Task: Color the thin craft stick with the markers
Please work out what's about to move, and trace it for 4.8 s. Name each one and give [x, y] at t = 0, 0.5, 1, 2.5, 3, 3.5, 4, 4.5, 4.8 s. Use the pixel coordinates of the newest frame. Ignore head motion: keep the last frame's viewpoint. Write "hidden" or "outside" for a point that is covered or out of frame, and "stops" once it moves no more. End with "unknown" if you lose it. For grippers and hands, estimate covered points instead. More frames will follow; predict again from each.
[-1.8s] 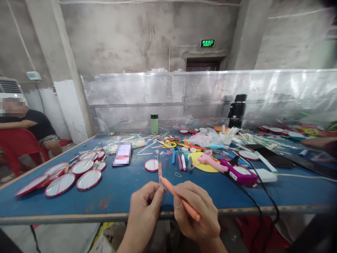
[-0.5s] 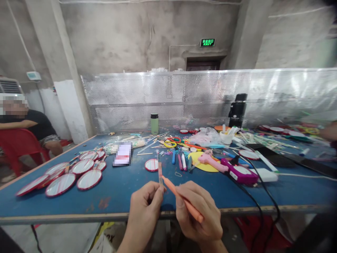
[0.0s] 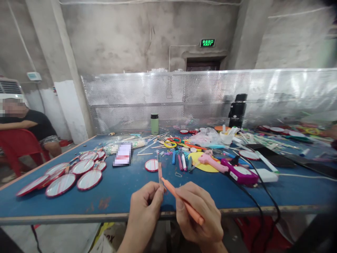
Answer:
orange marker: [183, 201] [181, 201] [181, 201] [182, 195] [182, 195] [183, 194] [182, 199] [183, 196] [182, 199]

